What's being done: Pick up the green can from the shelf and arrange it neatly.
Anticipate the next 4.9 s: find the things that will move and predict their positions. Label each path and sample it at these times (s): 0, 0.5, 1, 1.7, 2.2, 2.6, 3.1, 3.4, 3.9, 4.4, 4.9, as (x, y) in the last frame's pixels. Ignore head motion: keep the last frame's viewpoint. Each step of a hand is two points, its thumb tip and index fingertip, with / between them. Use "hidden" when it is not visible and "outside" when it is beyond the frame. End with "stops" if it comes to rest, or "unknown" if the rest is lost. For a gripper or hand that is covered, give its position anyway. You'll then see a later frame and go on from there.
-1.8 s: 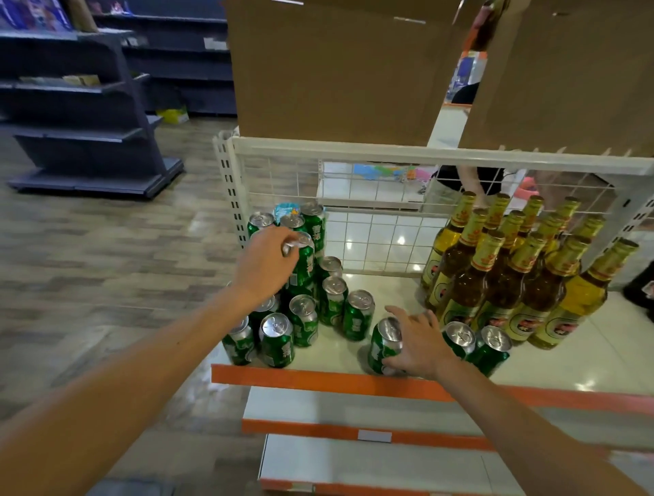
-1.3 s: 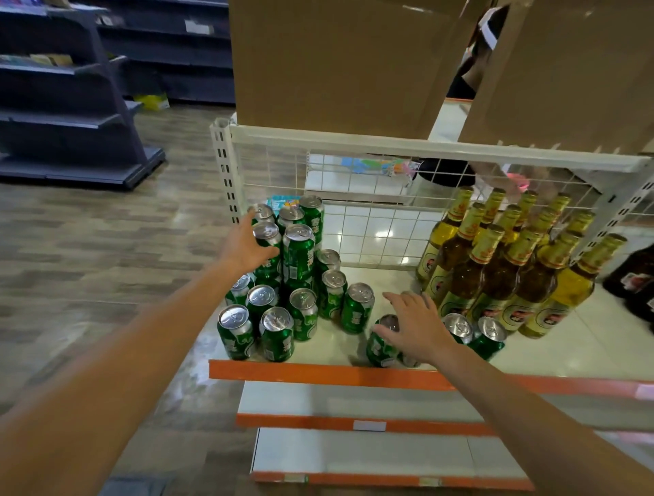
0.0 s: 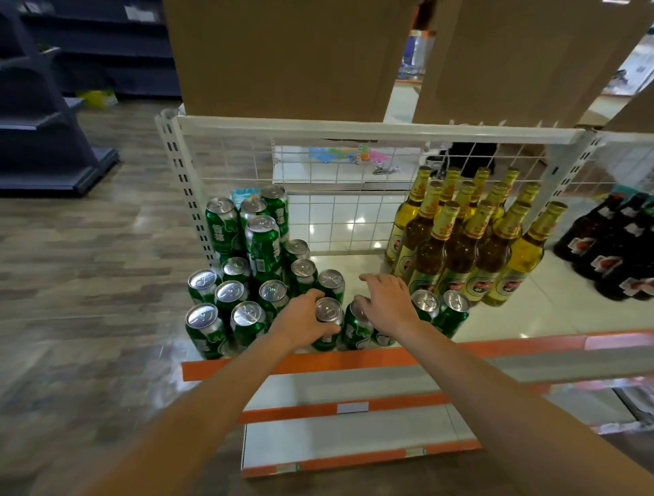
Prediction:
green can: (263, 246) (264, 242) (355, 250) (370, 291) stops
green can: (275, 210) (275, 210) (275, 210) (275, 210) (277, 209) (294, 206) (368, 252) (381, 270) stops
green can: (252, 214) (252, 214) (252, 214) (252, 214) (252, 214) (252, 214) (252, 214) (252, 214) (255, 215) (347, 219) (357, 266)
left hand: (340, 326)/(325, 299) (283, 238)/(253, 212) (369, 250)/(351, 221) (382, 290)/(365, 268) (284, 198)/(268, 185) (307, 192)/(298, 176) (377, 228)/(374, 206) (310, 206)/(305, 190) (259, 223)/(267, 191) (356, 217)/(355, 182) (308, 205)/(306, 192)
right hand: (357, 293)/(360, 274) (345, 279)/(352, 259) (388, 270)/(386, 250) (378, 254)/(376, 235) (342, 248)/(340, 228) (346, 245)/(351, 224) (358, 252)/(369, 230) (364, 270)/(377, 252) (353, 244)/(357, 238) (337, 230)/(358, 199) (350, 275)/(354, 250)

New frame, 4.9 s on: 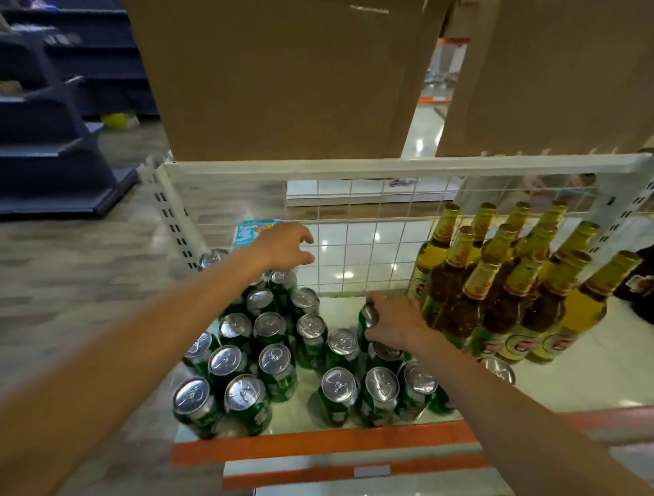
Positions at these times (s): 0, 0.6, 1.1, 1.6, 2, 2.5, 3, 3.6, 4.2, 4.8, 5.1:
green can: (214, 263) (206, 280) (312, 269) (333, 310) (335, 325) (340, 324) stops
green can: (304, 305) (304, 305) (304, 305) (304, 305) (304, 305) (312, 300) (367, 286) (370, 299) (379, 293) stops
green can: hidden hidden hidden hidden (225, 301) (225, 301) (225, 301) (227, 307) (211, 301) (326, 275) (344, 289)
left hand: (313, 256)/(311, 239) (239, 276)/(220, 241) (335, 265)/(323, 224) (290, 272)/(280, 258) (278, 299)/(307, 278) (309, 304)/(323, 280) (374, 283)/(363, 273) (229, 294)/(219, 286) (219, 292)/(202, 290) (333, 264)/(316, 255) (277, 288)/(264, 276)
right hand: (364, 334)/(368, 300) (326, 308)/(334, 281) (309, 278)/(334, 232) (332, 324)/(333, 289) (363, 327)/(330, 302) (363, 301)/(357, 278) (361, 298)/(368, 272) (350, 290)/(364, 267) (304, 300)/(313, 278) (316, 280)/(327, 241) (339, 299)/(344, 274)

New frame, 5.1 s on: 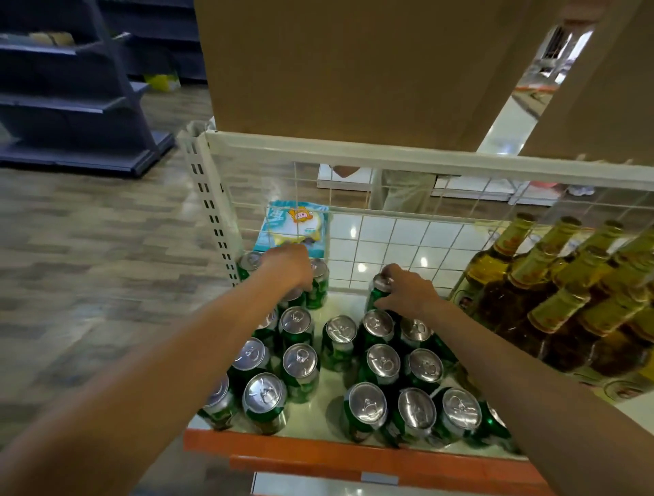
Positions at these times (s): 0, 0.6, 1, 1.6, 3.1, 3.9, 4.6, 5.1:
green can: (292, 295) (305, 291) (354, 294) (353, 301) hidden hidden hidden hidden
green can: (250, 266) (250, 266) (250, 266) (252, 277) (256, 279) hidden hidden hidden
green can: (316, 282) (316, 282) (316, 282) (316, 282) (311, 295) (311, 287) stops
left hand: (311, 283)/(298, 268) (315, 280)/(307, 262) (365, 277)/(355, 269) (233, 254)/(238, 253) (247, 269)/(244, 271) (274, 275)/(279, 260) stops
right hand: (376, 303)/(384, 275) (364, 292)/(364, 261) (344, 291)/(355, 258) (334, 295)/(346, 275) (286, 282)/(298, 256) (317, 288)/(303, 266) (307, 292)/(310, 261) (314, 286)/(312, 264)

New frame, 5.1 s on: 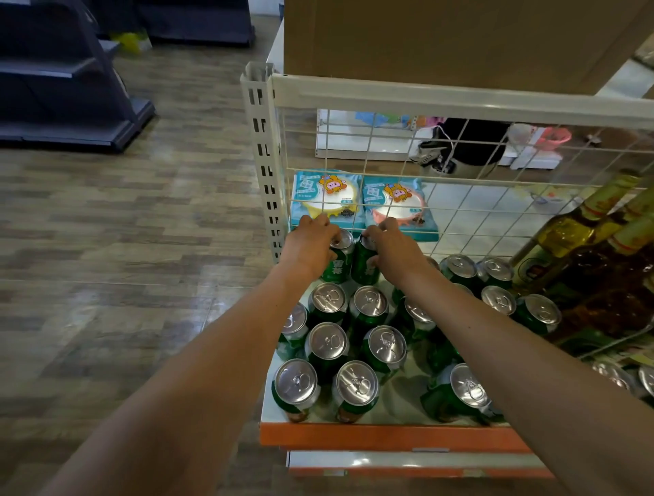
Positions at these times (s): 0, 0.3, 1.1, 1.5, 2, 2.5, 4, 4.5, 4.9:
green can: hidden (414, 282) (401, 263) (403, 259) (402, 259) (400, 258) (406, 252) stops
green can: (338, 256) (337, 256) (337, 257) (338, 256) (337, 256) (337, 256) (335, 241) stops
green can: (292, 328) (292, 328) (292, 328) (292, 328) (292, 328) (292, 328) (293, 283) (302, 286) (303, 287)
green can: (327, 305) (327, 305) (327, 305) (327, 305) (327, 305) (327, 305) (333, 278) (339, 284) (339, 284)
left hand: (332, 253)/(334, 235) (332, 254)/(333, 235) (334, 255)/(333, 236) (333, 255)/(333, 236) (335, 253)/(334, 236) (333, 252)/(333, 236) (306, 271)/(280, 271) (310, 283)/(298, 264) (308, 285)/(306, 250)
right hand: (374, 261)/(370, 236) (383, 250)/(391, 225) (395, 254)/(407, 237) (395, 249)/(418, 235) (400, 265)/(404, 231) (399, 267)/(404, 234) (337, 280)/(333, 245) (335, 281)/(352, 266) (346, 286)/(336, 253)

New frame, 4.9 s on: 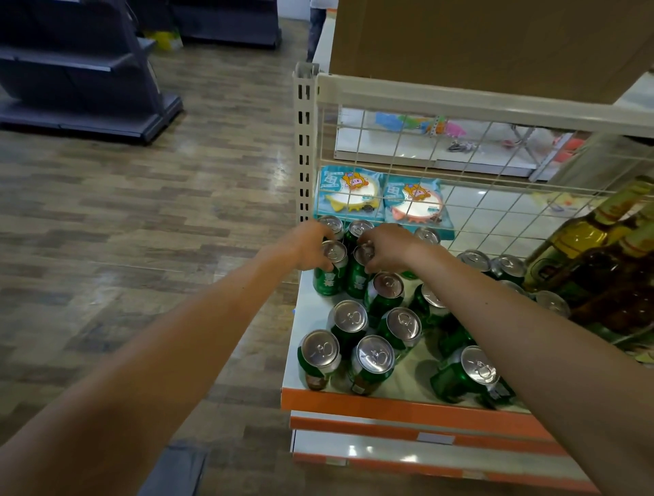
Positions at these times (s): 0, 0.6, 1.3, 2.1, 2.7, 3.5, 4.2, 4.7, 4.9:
green can: (384, 295) (384, 295) (384, 295) (387, 294) (400, 278) (395, 279) stops
green can: (428, 303) (428, 303) (428, 303) (428, 303) (428, 307) (428, 308) (429, 308) (432, 285) (432, 284)
left hand: (333, 268)/(331, 237) (326, 267)/(332, 235) (326, 252)/(327, 246) (385, 304)/(398, 274) (401, 280)/(423, 255) (394, 274)/(419, 257) (400, 276)/(408, 247) stops
right hand: (368, 271)/(360, 241) (369, 267)/(358, 244) (365, 252)/(363, 249) (423, 273)/(418, 258) (438, 312)/(430, 283) (435, 310)/(435, 287) (435, 314)/(437, 289) (435, 281)/(440, 264) (435, 277)/(442, 268)

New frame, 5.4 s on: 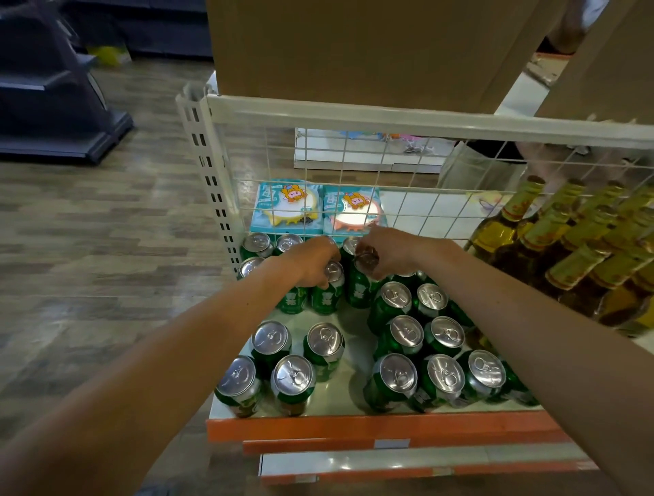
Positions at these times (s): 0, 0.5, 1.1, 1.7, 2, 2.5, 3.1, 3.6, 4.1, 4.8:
green can: (362, 277) (358, 286) (353, 288) stops
green can: (271, 346) (271, 346) (273, 347) (247, 319) (242, 319) (253, 323) (249, 319) (247, 322) (248, 324) (248, 328)
green can: (324, 350) (324, 350) (324, 350) (324, 350) (324, 350) (324, 350) (324, 353) (325, 349) (317, 322) (290, 313)
left hand: (327, 284)/(336, 257) (327, 284)/(337, 253) (268, 356)/(287, 321) (257, 314)/(243, 292) (260, 305)/(225, 299) (238, 319)/(269, 296) (237, 312)/(267, 288) (257, 303)/(282, 273) (317, 330)/(331, 286) (295, 314)/(294, 288)
right hand: (372, 276)/(362, 255) (367, 281)/(346, 261) (317, 279)/(310, 257) (301, 321)/(300, 298) (278, 328)/(279, 302) (293, 332)/(296, 309) (302, 346)/(302, 313) (336, 363)/(328, 315) (315, 330)/(325, 303) (306, 314)/(306, 291)

